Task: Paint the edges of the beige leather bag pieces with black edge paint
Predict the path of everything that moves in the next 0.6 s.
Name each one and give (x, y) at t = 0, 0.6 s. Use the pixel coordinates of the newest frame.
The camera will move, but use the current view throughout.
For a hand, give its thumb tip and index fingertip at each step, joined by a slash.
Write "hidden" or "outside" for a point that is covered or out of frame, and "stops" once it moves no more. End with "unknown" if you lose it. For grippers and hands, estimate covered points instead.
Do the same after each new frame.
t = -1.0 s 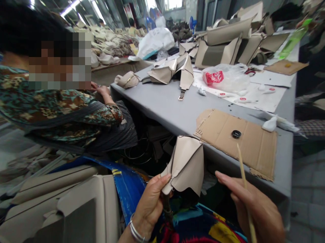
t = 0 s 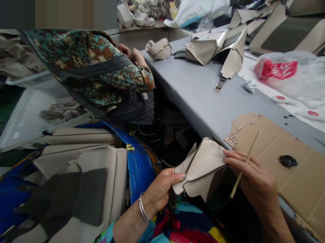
left hand: (187, 176)/(189, 177) (165, 181)/(168, 189)

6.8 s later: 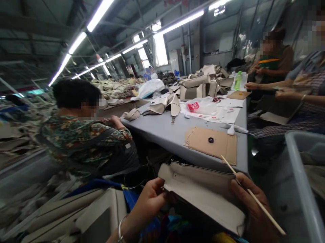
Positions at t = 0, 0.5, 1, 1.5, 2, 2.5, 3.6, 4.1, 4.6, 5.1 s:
wooden paint stick: (252, 194) (219, 184) (190, 163) (201, 159) (205, 159) (205, 159) (226, 144) (227, 143) (231, 137) (234, 130)
beige leather bag piece: (204, 194) (189, 188) (179, 173) (186, 167) (188, 168) (188, 168) (194, 160) stops
left hand: (176, 193)/(178, 183) (168, 183)/(173, 179) (166, 169)/(168, 167) (173, 160)/(176, 162) (178, 160)/(180, 161) (178, 160)/(180, 162) (182, 149)/(182, 153) (182, 149)/(182, 153) (184, 149)/(183, 153) (185, 148)/(185, 152)
right hand: (232, 183)/(230, 183) (206, 183)/(203, 176) (185, 166)/(178, 161) (194, 162)/(187, 157) (199, 168)/(191, 158) (198, 166)/(190, 157) (217, 140)/(214, 138) (218, 140)/(216, 139) (220, 135)/(220, 138) (225, 127)/(226, 129)

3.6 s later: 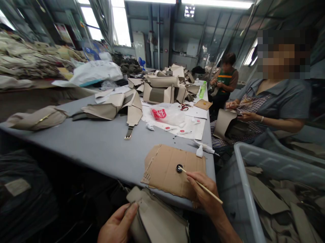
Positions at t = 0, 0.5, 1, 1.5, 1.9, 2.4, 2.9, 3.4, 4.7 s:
wooden paint stick: (202, 186) (201, 179) (205, 171) (210, 164) (221, 156) (202, 164) (197, 174) (176, 196) (166, 187)
beige leather bag piece: (158, 219) (158, 222) (159, 223) (162, 223) (159, 224) (159, 226) (162, 240) outside outside
left hand: (139, 204)/(139, 203) (139, 207)/(139, 206) (141, 208)/(141, 205) (143, 207)/(144, 205) (140, 208)/(143, 208) (140, 208)/(143, 206) (140, 208)/(141, 215) (138, 215)/(140, 221) (139, 220)/(144, 216)
right hand: (191, 178)/(186, 174) (190, 175)/(188, 172) (194, 169)/(193, 169) (201, 161)/(200, 160) (205, 150)/(205, 147) (192, 161)/(192, 160) (187, 174)/(187, 172) (163, 203)/(161, 201) (156, 200)/(156, 198)

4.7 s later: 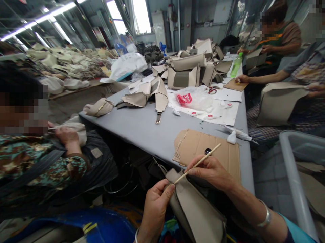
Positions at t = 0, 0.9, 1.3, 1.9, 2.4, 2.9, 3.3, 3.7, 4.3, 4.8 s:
wooden paint stick: (198, 164) (175, 154) (194, 146) (203, 203) (201, 202) (190, 205) (192, 204) (194, 211) (183, 209) (183, 214)
beige leather bag piece: (197, 209) (194, 214) (192, 219) (189, 212) (189, 214) (178, 206) (177, 207) (174, 213) (171, 221) (170, 220)
left hand: (175, 186)/(178, 184) (171, 189)/(171, 192) (169, 192)/(170, 189) (174, 190)/(175, 190) (171, 191)/(172, 189) (165, 196)/(165, 198) (165, 196)/(166, 199) (152, 211)/(164, 203) (153, 226)/(164, 217) (155, 227)/(165, 219)
right hand: (189, 173)/(189, 171) (175, 169)/(172, 166) (189, 155)/(184, 152) (189, 198)/(193, 194) (191, 192)/(193, 198) (179, 194)/(180, 202) (181, 193)/(184, 202) (179, 202)/(186, 209) (170, 214)/(174, 216) (167, 219)/(171, 222)

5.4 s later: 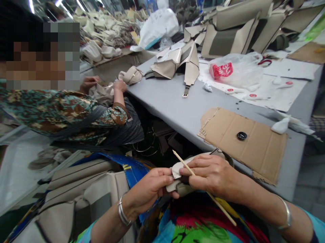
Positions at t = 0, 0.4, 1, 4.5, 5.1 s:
wooden paint stick: (204, 188) (204, 185) (204, 183) (315, 150) (285, 205)
beige leather bag piece: (193, 179) (192, 175) (193, 173) hidden (189, 154)
left hand: (178, 179)/(183, 183) (177, 171)/(181, 177) (184, 172)/(184, 178) unknown
right hand: (189, 186)/(194, 187) (190, 183)/(194, 185) (190, 181)/(192, 182) (280, 135)/(279, 131) (249, 188)/(253, 183)

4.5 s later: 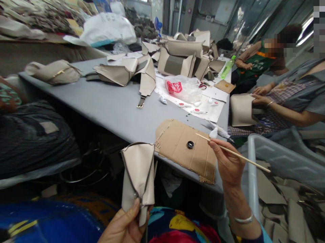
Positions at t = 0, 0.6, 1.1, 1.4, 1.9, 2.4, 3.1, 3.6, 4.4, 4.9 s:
wooden paint stick: (233, 153) (218, 212) outside outside outside outside outside outside outside (172, 190)
beige leather bag piece: hidden (142, 176) (137, 183) (135, 183) (133, 184) (135, 184) (131, 187) (136, 184) (138, 182) (134, 196)
right hand: (215, 143)/(214, 140) (195, 203)/(195, 199) (170, 241)/(155, 240) (165, 238)/(153, 239) (161, 237)/(151, 239) (159, 236)/(149, 238) outside (160, 233)/(149, 238) outside (157, 199)/(154, 172)

